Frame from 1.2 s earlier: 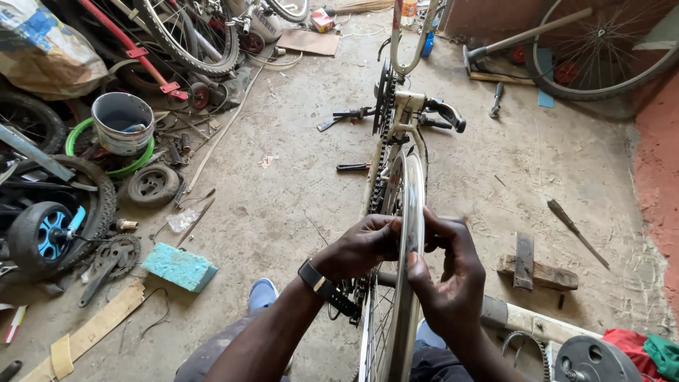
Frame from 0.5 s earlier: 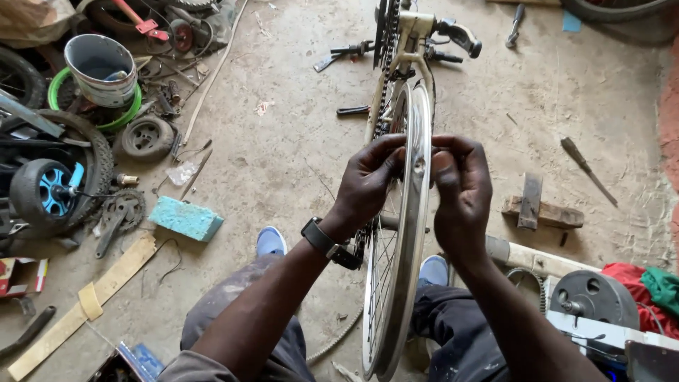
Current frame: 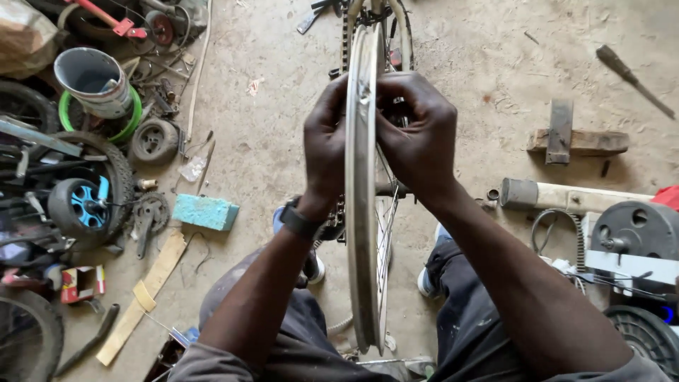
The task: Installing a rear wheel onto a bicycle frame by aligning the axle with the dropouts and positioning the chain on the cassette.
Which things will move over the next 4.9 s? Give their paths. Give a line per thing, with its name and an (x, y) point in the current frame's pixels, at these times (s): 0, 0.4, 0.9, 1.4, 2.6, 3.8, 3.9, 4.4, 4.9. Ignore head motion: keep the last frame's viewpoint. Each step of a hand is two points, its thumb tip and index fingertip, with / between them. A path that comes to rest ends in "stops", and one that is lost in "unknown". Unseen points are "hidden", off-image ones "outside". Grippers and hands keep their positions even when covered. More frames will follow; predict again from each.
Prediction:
silver spoked rear wheel without tire: (368, 189) (359, 191) (350, 183) (348, 176) (365, 168) (363, 166) (367, 160) (366, 156) (372, 159)
round metal spoke wrench: hidden hidden hidden (346, 115) (409, 102) (394, 98) (395, 89) (370, 88) (360, 91)
left hand: (347, 97)/(361, 80) (356, 117)/(362, 78) (346, 115)/(329, 105) (348, 104)/(336, 95) (331, 90)/(348, 66) (331, 96)/(332, 100) (337, 104)/(334, 91) (331, 89)/(328, 78) (337, 85)/(323, 101)
right hand: (356, 98)/(368, 83) (357, 86)/(359, 88) (354, 91)/(343, 102) (362, 82)/(344, 94) (400, 92)/(385, 85) (412, 105)/(380, 56) (398, 112)/(374, 57) (368, 111)/(365, 96) (362, 105)/(357, 98)

